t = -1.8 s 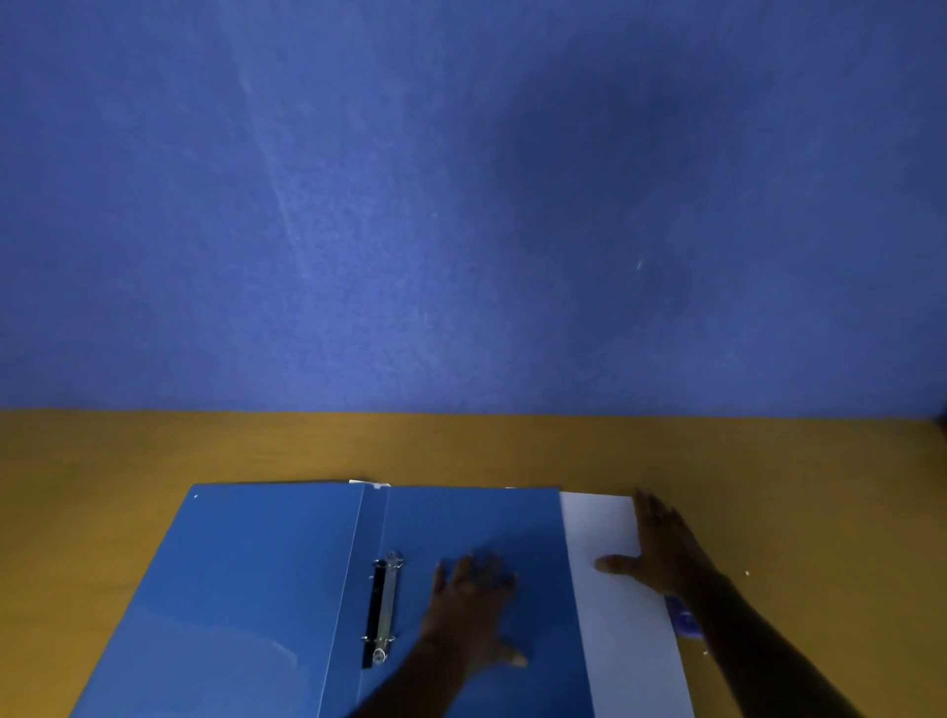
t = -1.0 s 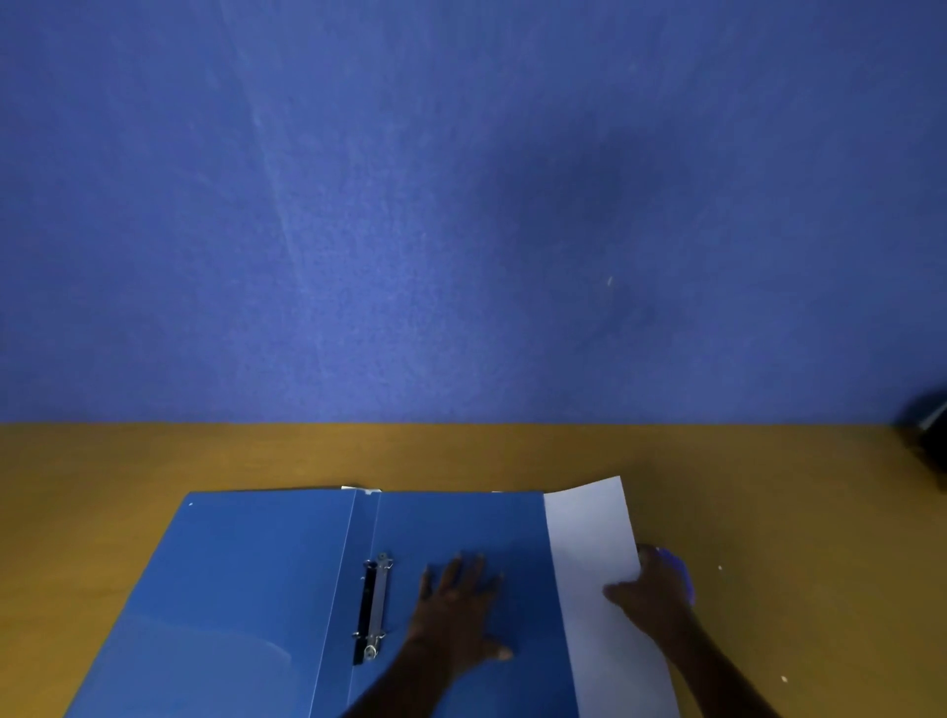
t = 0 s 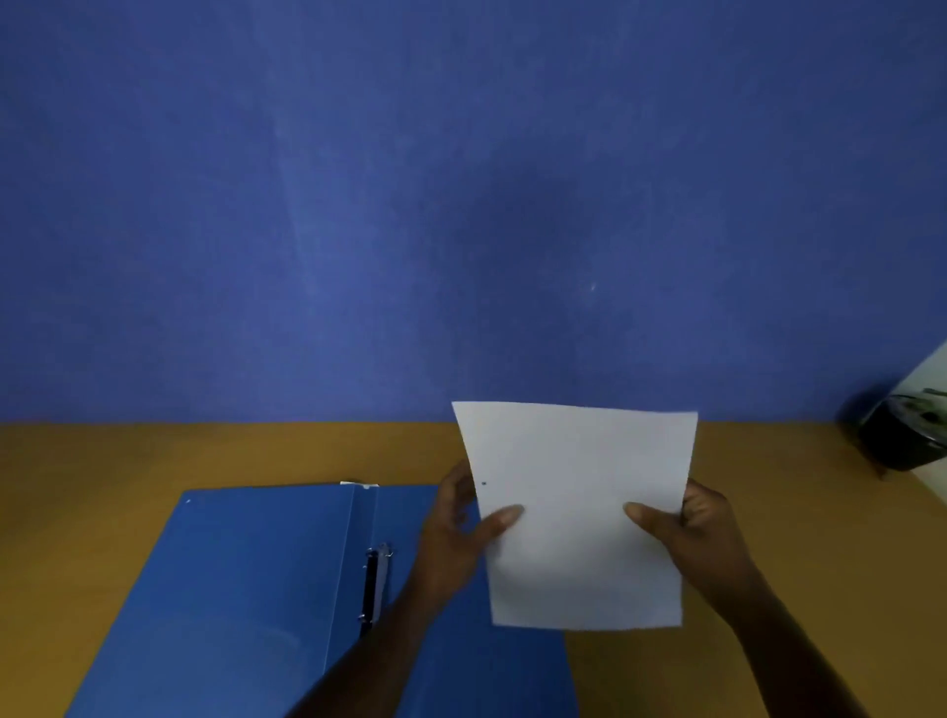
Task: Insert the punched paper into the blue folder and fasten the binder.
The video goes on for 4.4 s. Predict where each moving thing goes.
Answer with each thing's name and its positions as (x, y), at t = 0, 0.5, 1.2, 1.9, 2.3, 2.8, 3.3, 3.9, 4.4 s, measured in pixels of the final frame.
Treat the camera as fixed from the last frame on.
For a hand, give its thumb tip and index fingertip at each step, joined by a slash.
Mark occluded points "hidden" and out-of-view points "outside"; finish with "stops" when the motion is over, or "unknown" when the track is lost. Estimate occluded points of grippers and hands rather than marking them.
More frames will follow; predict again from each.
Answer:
white punched paper sheets: (580, 515) (501, 515) (461, 581) (448, 584) (453, 580) (454, 580) (461, 583) (459, 590) (453, 590)
left hand: (517, 517)/(486, 469) (433, 529)/(432, 518) (375, 552)/(387, 565) (374, 559)/(374, 583) (381, 553)/(385, 568) (383, 561)/(382, 581) (391, 584)/(384, 577) (382, 589)/(378, 580) (385, 585)/(369, 570)
right hand: (632, 509)/(630, 487) (529, 551)/(545, 527) (500, 554)/(502, 537) (483, 556)/(486, 547) (489, 550)/(490, 540) (490, 550)/(490, 543) (495, 550)/(496, 546) (492, 586)/(511, 568) (483, 581)/(514, 528)

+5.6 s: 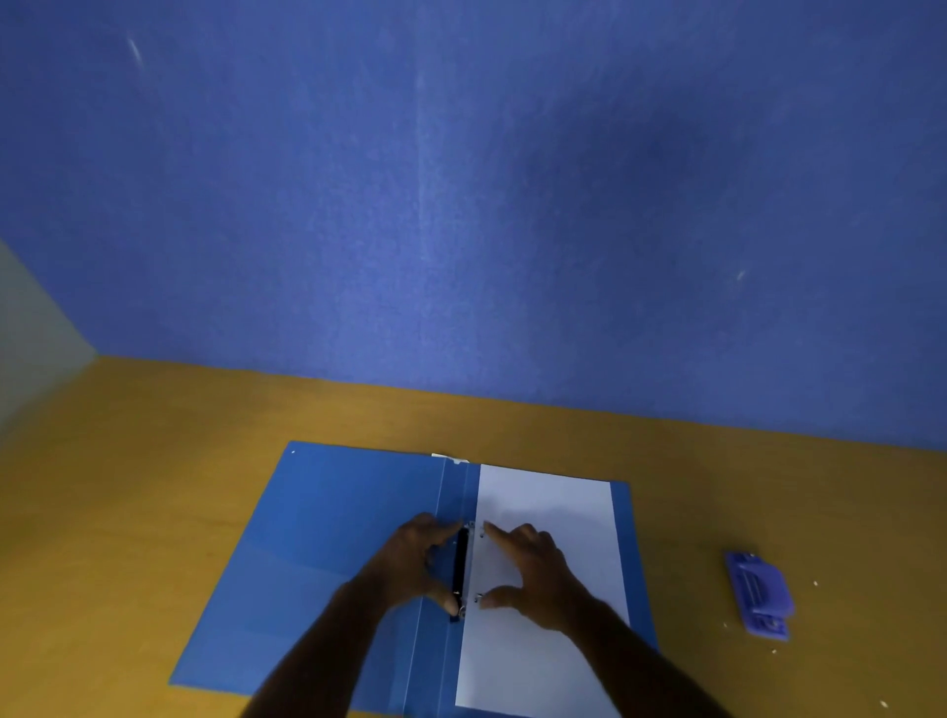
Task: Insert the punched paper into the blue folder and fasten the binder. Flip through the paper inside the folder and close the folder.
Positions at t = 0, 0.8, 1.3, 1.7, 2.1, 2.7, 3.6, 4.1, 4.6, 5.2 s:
black binder clamp bar: (459, 573) (459, 574) (457, 571) (476, 572) (479, 575) (477, 574) (477, 563) (477, 565) (484, 569) (484, 569)
left hand: (463, 620)/(459, 523) (470, 560)/(454, 537) (473, 556)/(451, 551) (497, 568)/(475, 557) (498, 571)/(482, 552) (490, 568)/(471, 551) (482, 625)/(479, 529) (484, 625)/(478, 527) (499, 569)/(463, 517) (584, 616)/(571, 568)
right hand: (475, 596)/(489, 521) (472, 604)/(499, 519) (474, 618)/(500, 521) (474, 630)/(497, 521) (471, 630)/(485, 528) (470, 623)/(481, 529) (475, 608)/(486, 521) (476, 613)/(488, 519) (517, 602)/(540, 528) (577, 594)/(622, 571)

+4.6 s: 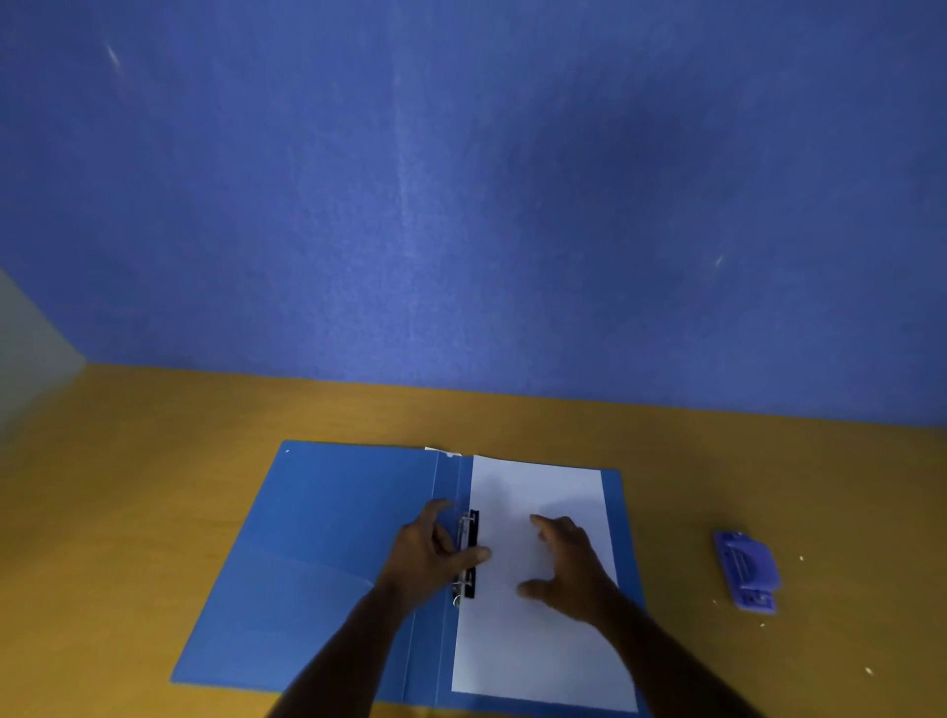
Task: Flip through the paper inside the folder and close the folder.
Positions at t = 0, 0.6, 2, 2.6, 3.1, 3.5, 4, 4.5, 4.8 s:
white punched paper sheets: (540, 573) (540, 573) (551, 578) (502, 566) (502, 567) (533, 572) (548, 578) (512, 574) (488, 570)
left hand: (492, 556)/(456, 507) (577, 598)/(563, 553) (550, 541)/(544, 572) (427, 518)/(415, 542) (429, 523)/(410, 548) (498, 539)/(499, 536) (551, 546)/(542, 533) (465, 528)/(459, 542) (403, 530)/(396, 523)
right hand: (512, 588)/(532, 516) (570, 577)/(614, 554) (586, 574)/(600, 572) (568, 587)/(612, 587) (587, 588)/(611, 585) (598, 590)/(610, 588) (578, 559)/(585, 598) (510, 586)/(507, 581) (567, 592)/(593, 584)

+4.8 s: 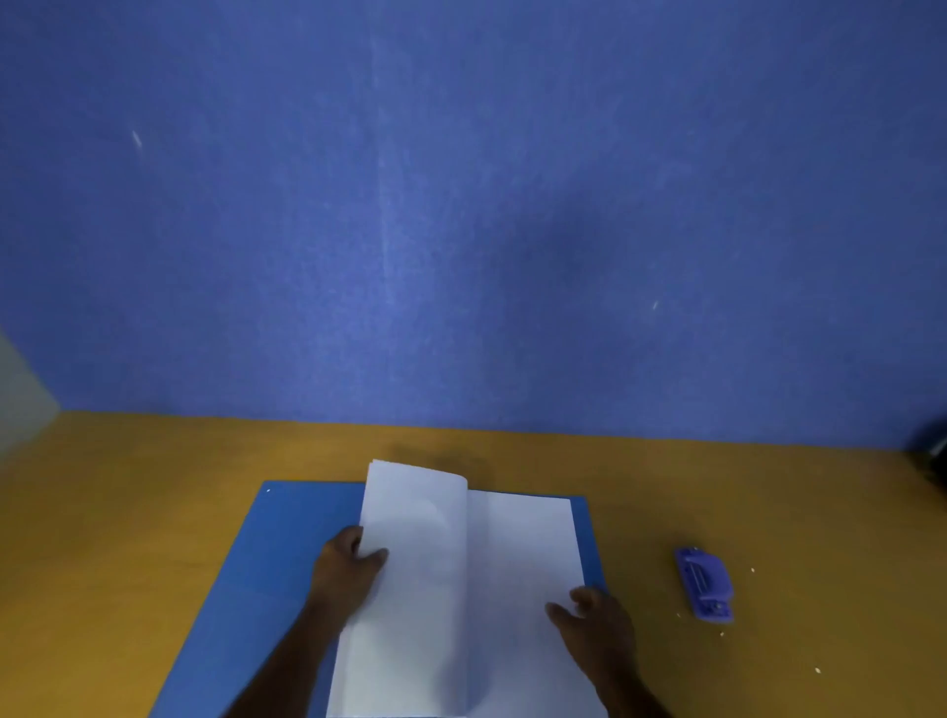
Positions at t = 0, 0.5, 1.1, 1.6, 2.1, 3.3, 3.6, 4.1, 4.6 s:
white punched paper sheets: (466, 595) (458, 596) (470, 590) (500, 593) (488, 591) (460, 593) (459, 594) (467, 590) (465, 586)
left hand: (384, 557)/(378, 550) (357, 570)/(325, 525) (386, 552)/(352, 504) (473, 535)/(476, 542) (440, 538)/(439, 547) (356, 556)/(343, 532) (354, 558)/(342, 534) (378, 548)/(385, 526) (484, 531)/(469, 543)
right hand: (541, 609)/(565, 602) (540, 611)/(597, 606) (566, 607)/(587, 604) (526, 578)/(523, 576) (488, 581)/(482, 579) (535, 614)/(584, 616) (535, 619)/(565, 629) (551, 582)/(551, 600) (469, 573)/(464, 589)

